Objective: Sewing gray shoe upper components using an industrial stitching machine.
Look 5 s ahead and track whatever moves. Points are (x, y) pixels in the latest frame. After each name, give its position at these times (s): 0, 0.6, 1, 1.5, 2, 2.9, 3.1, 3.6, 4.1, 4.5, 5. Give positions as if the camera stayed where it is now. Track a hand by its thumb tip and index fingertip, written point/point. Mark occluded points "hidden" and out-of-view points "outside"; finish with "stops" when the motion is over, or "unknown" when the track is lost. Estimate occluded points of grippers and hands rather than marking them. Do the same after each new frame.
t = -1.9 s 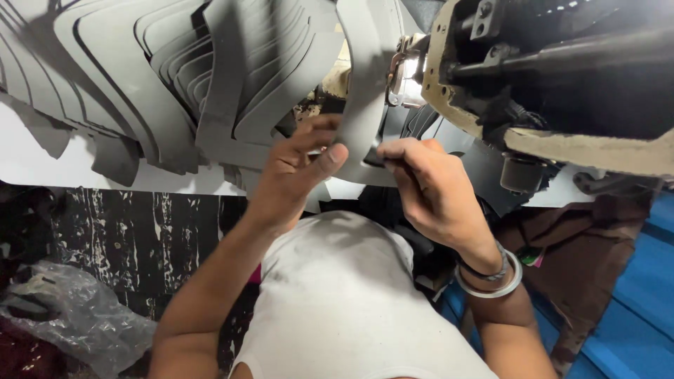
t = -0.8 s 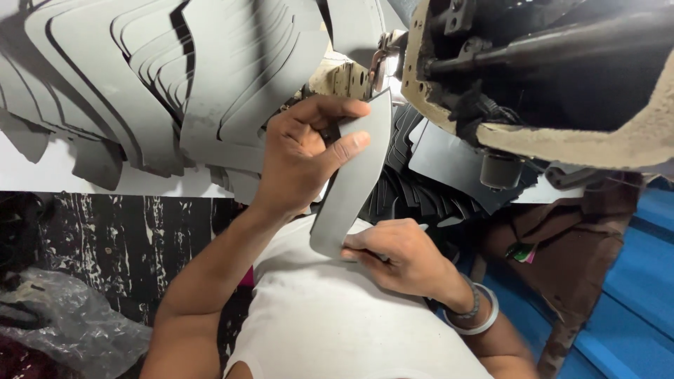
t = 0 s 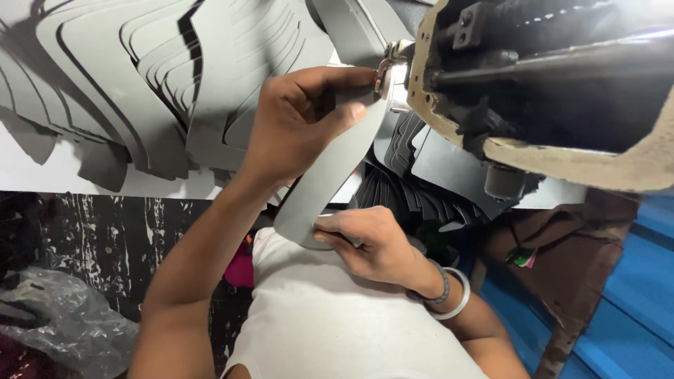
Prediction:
gray curved shoe upper piece: (322, 187) (361, 151) (375, 102) (385, 80) (373, 58) (377, 8) (388, 21) stops
gray curved shoe upper piece: hidden hidden hidden hidden hidden hidden (232, 102) (234, 100) (355, 143) (370, 160) (380, 183)
left hand: (360, 108)/(368, 75) (357, 122)/(360, 94) (367, 152)/(364, 140) (371, 82)/(359, 49) (344, 138)/(352, 122) (379, 70)/(365, 18) (352, 77)/(316, 6) (238, 147)/(200, 125) (333, 171)/(337, 166) (365, 182)/(367, 154) (377, 156)/(371, 127)
right hand: (323, 239)/(317, 226) (385, 192)/(379, 180) (434, 123)/(401, 114) (420, 138)/(417, 109) (369, 167)/(374, 158) (397, 118)/(387, 120) (431, 142)/(439, 147) (475, 155)/(477, 149) (403, 171)/(400, 158) (387, 216)/(388, 209) (391, 231)/(392, 217)

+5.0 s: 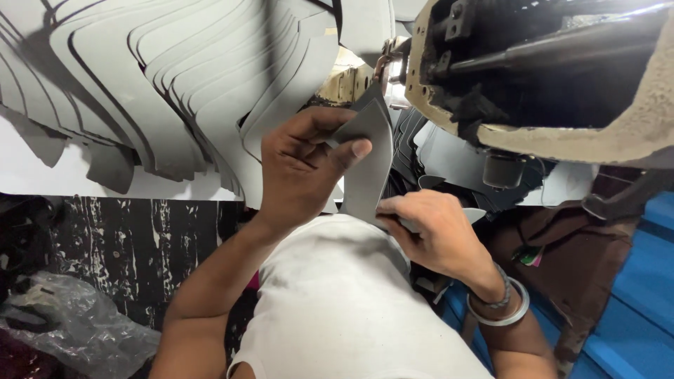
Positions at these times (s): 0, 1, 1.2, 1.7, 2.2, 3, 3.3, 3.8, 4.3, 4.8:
gray curved shoe upper piece: (365, 174) (323, 171) (320, 173) (359, 138) (365, 99) (374, 54) (374, 39) (369, 5) (368, 20) (368, 20)
left hand: (363, 147)/(357, 120) (351, 113)/(360, 77) (359, 95)/(365, 58) (358, 115)/(363, 92) (362, 130)/(357, 125) (353, 129)/(358, 112) (348, 131)/(357, 106) (368, 76)/(364, 25) (294, 92)/(277, 65) (277, 126)/(264, 119)
right hand: (382, 225)/(382, 211) (312, 230)/(310, 220) (322, 223)/(320, 212) (380, 180)/(377, 168) (428, 122)/(421, 96) (375, 164)/(380, 148) (368, 158)/(372, 149) (386, 109)/(377, 109) (448, 160)/(487, 146) (471, 158)/(479, 145)

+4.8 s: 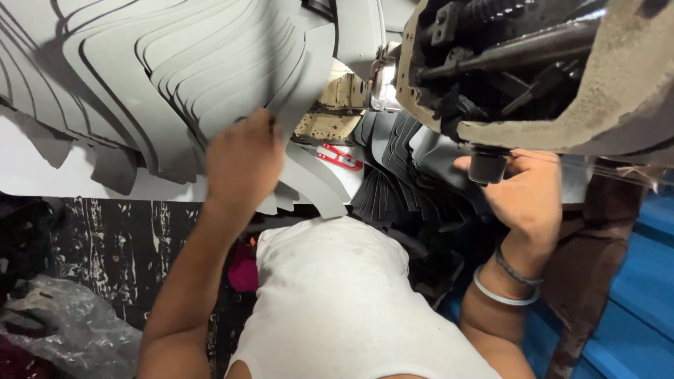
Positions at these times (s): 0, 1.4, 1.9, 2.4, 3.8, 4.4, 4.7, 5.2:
gray curved shoe upper piece: (282, 105) (363, 186) (335, 199) (326, 185) (373, 120) (371, 84) (376, 45) (369, 11)
left hand: (277, 132)/(265, 125) (362, 158)/(366, 136) (365, 141)/(365, 116) (365, 108)/(369, 81) (359, 107)/(353, 87) (343, 156)/(349, 139) (354, 148)/(363, 114) (381, 78)/(367, 27)
right hand: (460, 161)/(467, 148) (370, 242)/(372, 232) (336, 255)/(335, 245) (330, 233)/(326, 224) (405, 146)/(414, 122) (361, 183)/(366, 178) (368, 169)/(366, 170) (396, 124)/(382, 134)

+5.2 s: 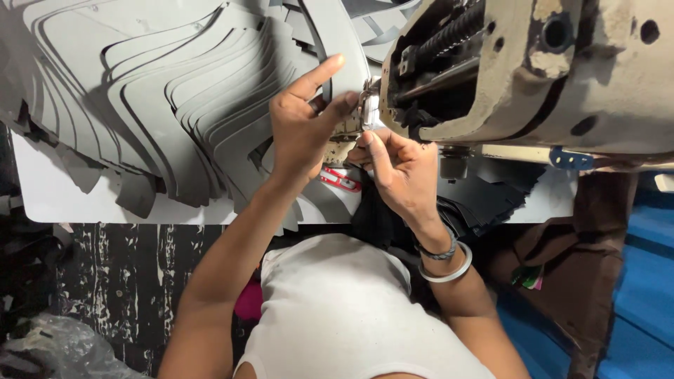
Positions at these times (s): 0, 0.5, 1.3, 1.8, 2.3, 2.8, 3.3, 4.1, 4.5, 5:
gray curved shoe upper piece: (342, 47) (337, 72) (337, 72) (337, 72) (337, 72) (337, 72) (337, 72) hidden hidden hidden
gray curved shoe upper piece: hidden (297, 134) (331, 173) (334, 182) (326, 181) (334, 205) (313, 208) (335, 176) (346, 143) (349, 127)
left hand: (355, 98)/(343, 59) (292, 177)/(279, 152) (322, 190)/(334, 185) (334, 206)/(327, 198) (331, 198)/(328, 191) (341, 178)/(333, 146) (342, 163)/(344, 133) (341, 113)/(334, 72) (337, 166)/(342, 153) (335, 126)/(331, 110)
right hand: (370, 134)/(360, 144) (432, 183)/(453, 166) (359, 207)/(350, 197) (361, 218)/(355, 214) (349, 232)/(346, 223) (343, 256)/(345, 246) (311, 258)/(312, 248) (353, 211)/(351, 204) (388, 160)/(382, 144) (385, 151)/(392, 124)

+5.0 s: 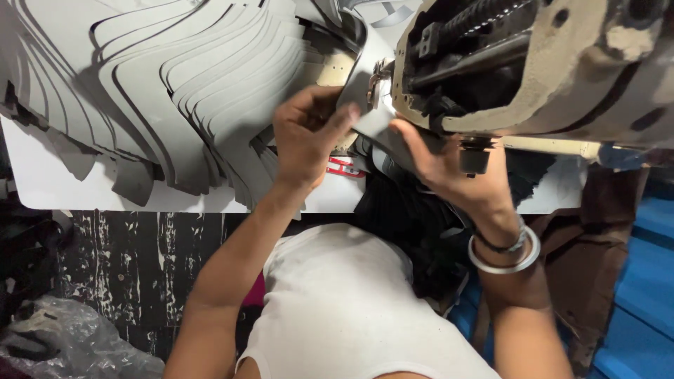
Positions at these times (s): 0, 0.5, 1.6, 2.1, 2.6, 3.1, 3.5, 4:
gray curved shoe upper piece: (369, 111) (363, 95) (349, 31) (361, 45) stops
gray curved shoe upper piece: hidden hidden hidden (238, 134) (321, 153) (351, 160) (339, 168) (341, 161)
left hand: (353, 109)/(349, 92) (344, 148)/(347, 128) (355, 82)/(340, 40) (246, 150)/(219, 134) (302, 181)/(302, 173) (336, 186)/(340, 167) (323, 201)/(334, 180) (334, 196)/(334, 176)
right hand: (404, 137)/(413, 108) (361, 182)/(366, 171) (383, 131)/(381, 139) (463, 168)/(471, 158) (369, 174)/(371, 167) (355, 207)/(365, 190) (362, 208)/(360, 204) (354, 218)/(356, 210)

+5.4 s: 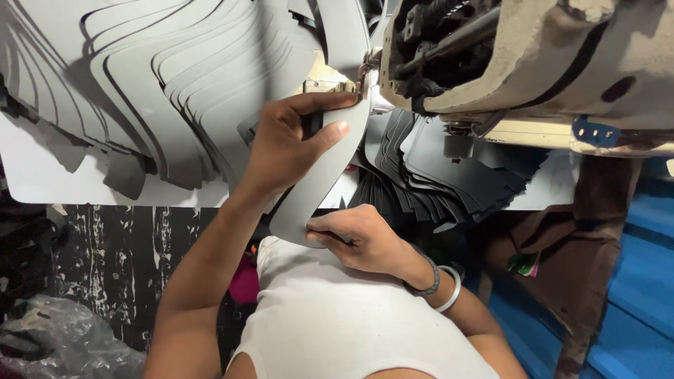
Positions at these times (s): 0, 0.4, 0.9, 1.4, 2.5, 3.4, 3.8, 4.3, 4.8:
gray curved shoe upper piece: (314, 187) (309, 182) (341, 152) (354, 116) (352, 85) (352, 22) (360, 30) (360, 30) hidden
gray curved shoe upper piece: hidden hidden hidden hidden hidden hidden (245, 110) (237, 111) (335, 118)
left hand: (343, 128)/(351, 99) (343, 112)/(351, 81) (340, 109)/(344, 100) (350, 149)/(351, 138) (332, 147)/(339, 128) (356, 68)/(342, 28) (247, 130)/(217, 105) (206, 93)/(203, 97) (303, 153)/(305, 141)
right hand: (313, 241)/(309, 229) (312, 228)/(309, 218) (365, 187)/(359, 177) (412, 134)/(389, 112) (354, 168)/(354, 163) (376, 118)/(371, 122) (439, 159)/(459, 144) (458, 147)/(457, 148) (370, 158)/(358, 143)

